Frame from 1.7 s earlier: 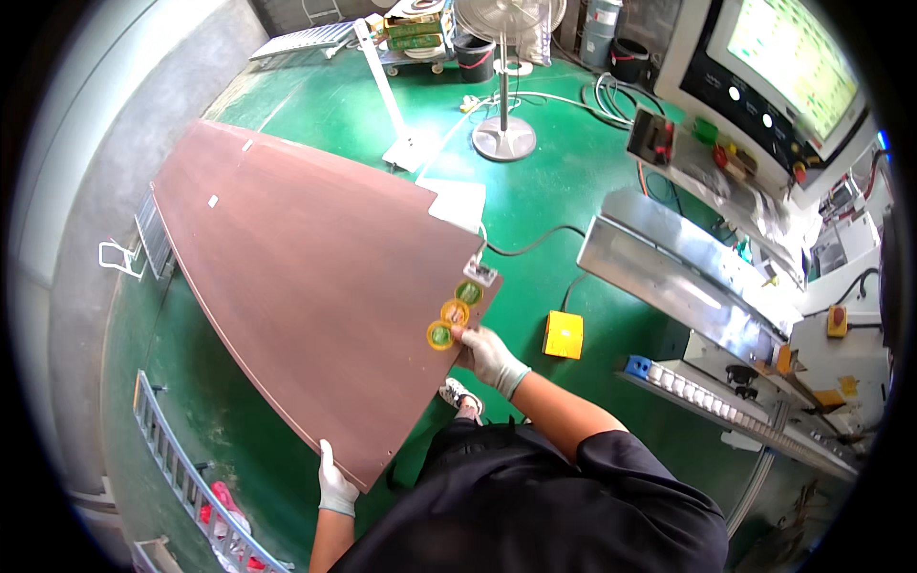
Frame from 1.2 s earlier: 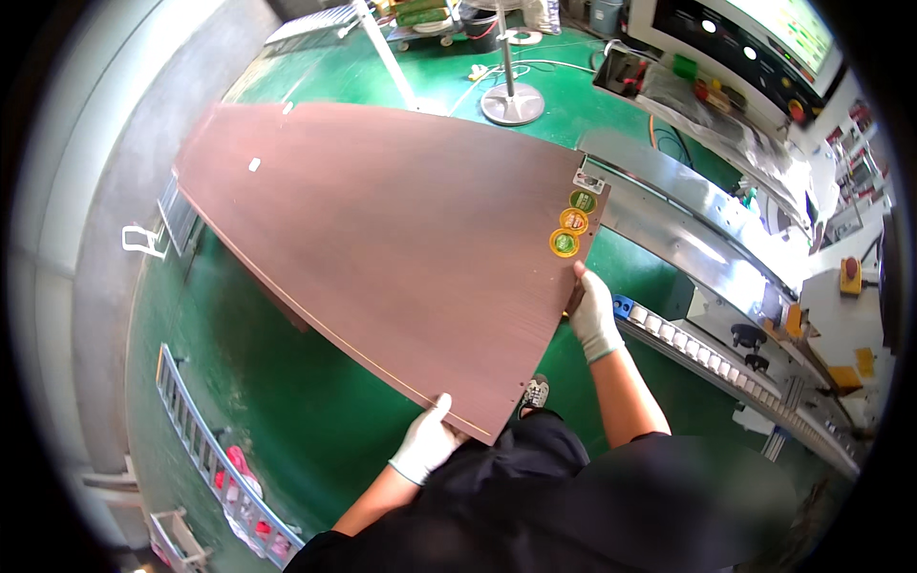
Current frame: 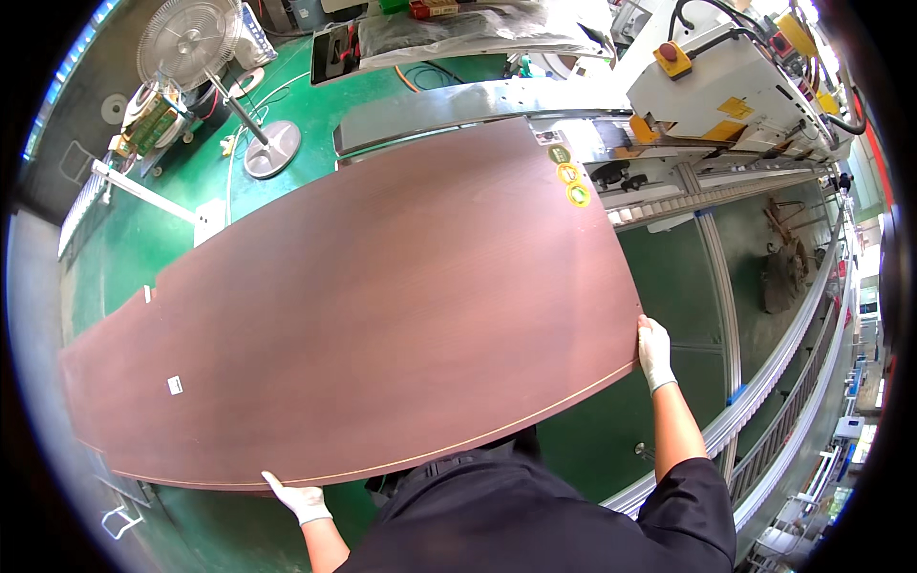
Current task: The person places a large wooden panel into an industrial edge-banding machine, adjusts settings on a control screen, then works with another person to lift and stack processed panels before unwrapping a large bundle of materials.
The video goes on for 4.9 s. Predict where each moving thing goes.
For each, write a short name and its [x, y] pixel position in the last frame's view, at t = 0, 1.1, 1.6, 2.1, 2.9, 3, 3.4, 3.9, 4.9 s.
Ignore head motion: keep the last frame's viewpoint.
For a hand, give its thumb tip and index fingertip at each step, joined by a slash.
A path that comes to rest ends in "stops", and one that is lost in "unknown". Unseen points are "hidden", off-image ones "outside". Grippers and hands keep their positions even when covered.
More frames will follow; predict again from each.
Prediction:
large brown wooden panel with round stickers: [337, 322] [407, 269] [451, 251] [495, 246] [475, 261] [490, 256] [503, 252] [540, 242] [606, 235]
left hand: [260, 471]/[274, 450] [282, 452]/[299, 436] [301, 450]/[319, 434] [352, 439]/[368, 420] [425, 412]/[446, 395] [372, 422]/[387, 404] [397, 413]/[413, 396] [467, 252]/[445, 240] [547, 173]/[528, 141]
right hand: [640, 314]/[636, 322] [673, 297]/[664, 317] [686, 291]/[679, 313] [709, 275]/[703, 297] [719, 291]/[702, 284] [690, 307]/[670, 300] [697, 298]/[679, 289] [640, 329]/[618, 324] [637, 338]/[611, 331]

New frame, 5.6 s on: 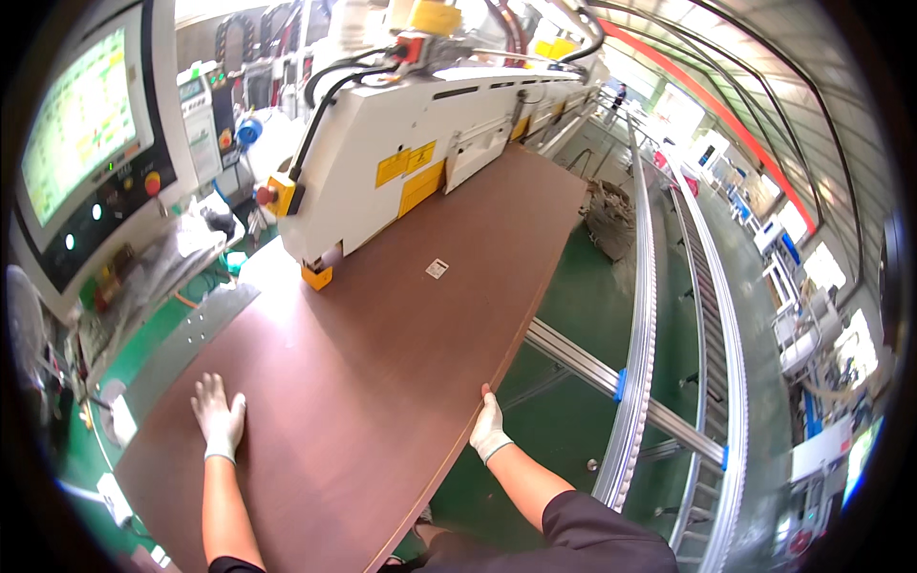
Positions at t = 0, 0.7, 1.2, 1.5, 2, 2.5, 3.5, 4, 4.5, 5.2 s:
large brown wooden panel with round stickers: [394, 337] [346, 389] [366, 349] [395, 318] [451, 279] [504, 122] stops
left hand: [239, 399]/[213, 376] [238, 431]/[212, 405] [240, 399]/[222, 370] [264, 363]/[249, 336] [269, 323]/[249, 302] [270, 325]/[249, 308] outside outside outside [711, 537]/[708, 525]
right hand: [484, 384]/[465, 386] [450, 456]/[429, 452] [427, 493]/[399, 491] [462, 459]/[439, 458] [499, 403]/[486, 397] [421, 557]/[420, 547] outside outside outside outside

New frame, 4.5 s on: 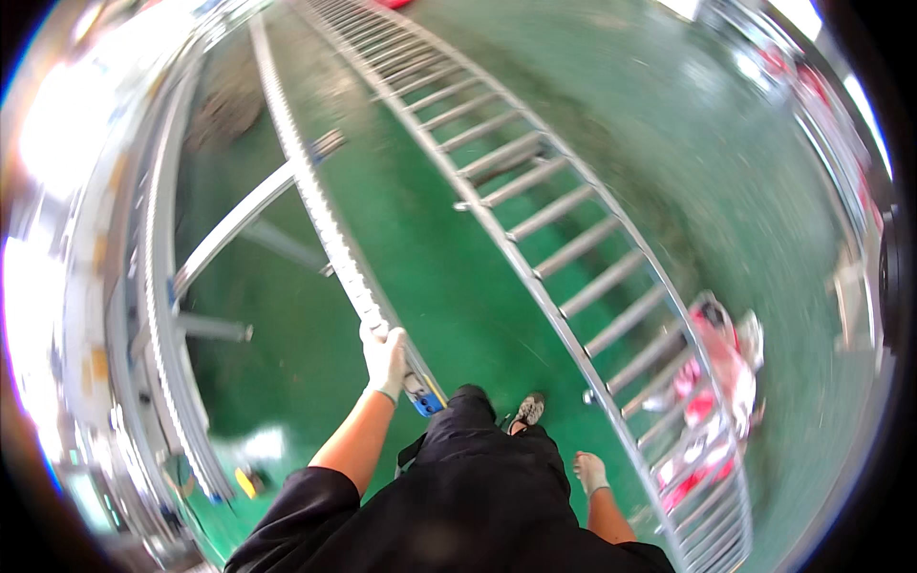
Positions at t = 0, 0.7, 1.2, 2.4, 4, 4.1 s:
left hand: [397, 332]/[378, 315] [345, 240]/[321, 238] [294, 159]/[285, 171] [258, 57]/[251, 65] [250, 16]/[246, 20] [249, 14]/[246, 18]
right hand: [577, 455]/[572, 455] [582, 242]/[580, 250] [450, 113]/[446, 118] [343, 40]/[348, 44] [309, 7]/[312, 9] [311, 5]/[313, 7]

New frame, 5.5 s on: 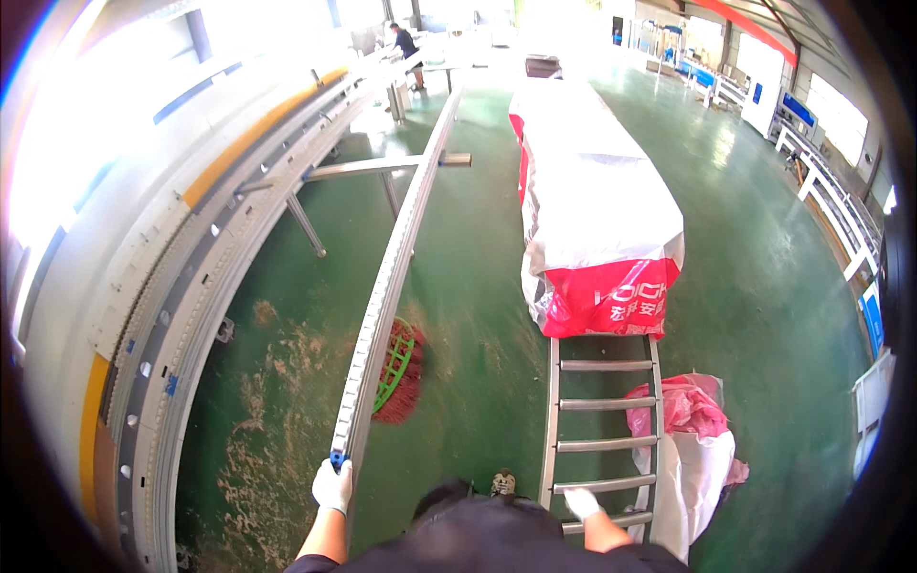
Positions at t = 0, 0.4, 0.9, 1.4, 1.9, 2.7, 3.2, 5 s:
left hand: [349, 465]/[334, 466] [366, 412]/[336, 397] [431, 188]/[416, 180] [447, 143]/[435, 146] [455, 119]/[447, 124] [468, 85]/[460, 87] [475, 71]/[469, 72] [457, 53]/[459, 54]
right hand: [563, 492]/[566, 494] [536, 322]/[534, 328] [536, 264]/[535, 268] [567, 138]/[572, 134] [580, 151]/[589, 152] [541, 91]/[540, 92] [534, 101]/[533, 102] [495, 57]/[495, 59]

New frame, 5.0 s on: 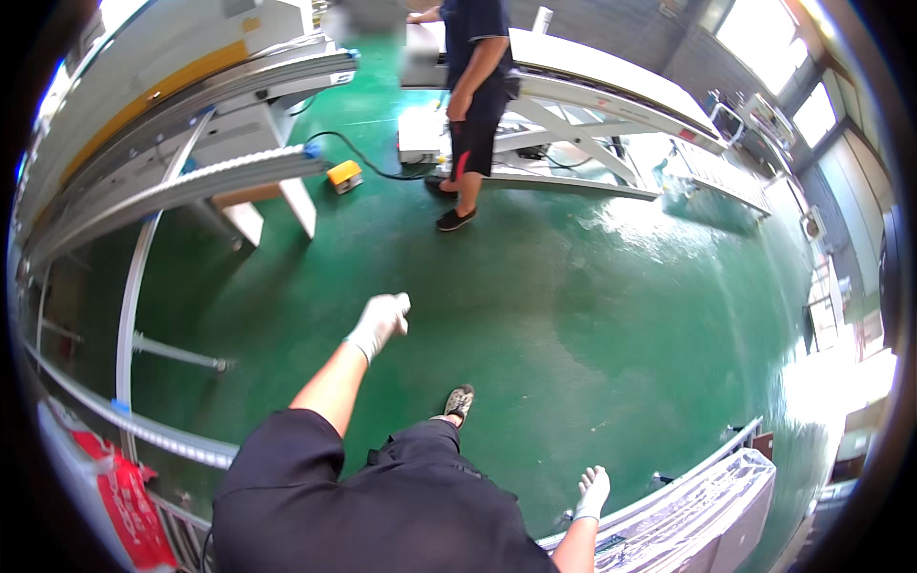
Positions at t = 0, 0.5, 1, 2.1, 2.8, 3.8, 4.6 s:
left hand: [405, 304]/[398, 317] [489, 284]/[475, 293] [541, 223]/[530, 235] [541, 95]/[531, 97] [477, 66]/[465, 70] stops
right hand: [601, 471]/[596, 468] [594, 400]/[587, 404] [667, 209]/[662, 211] [640, 114]/[646, 116] [642, 133]/[646, 128] [627, 110]/[631, 105] [637, 124]/[640, 118]

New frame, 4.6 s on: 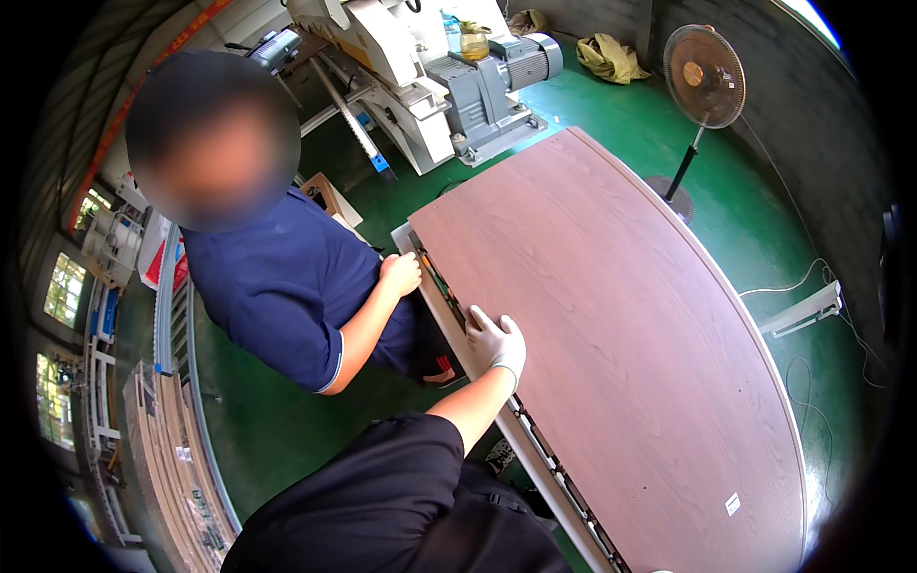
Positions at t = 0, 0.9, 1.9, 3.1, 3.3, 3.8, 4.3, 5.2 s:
right hand: outside outside outside [666, 568]/[686, 567] [665, 571]/[679, 572] [671, 570]/outside [665, 572]/outside [672, 570]/outside

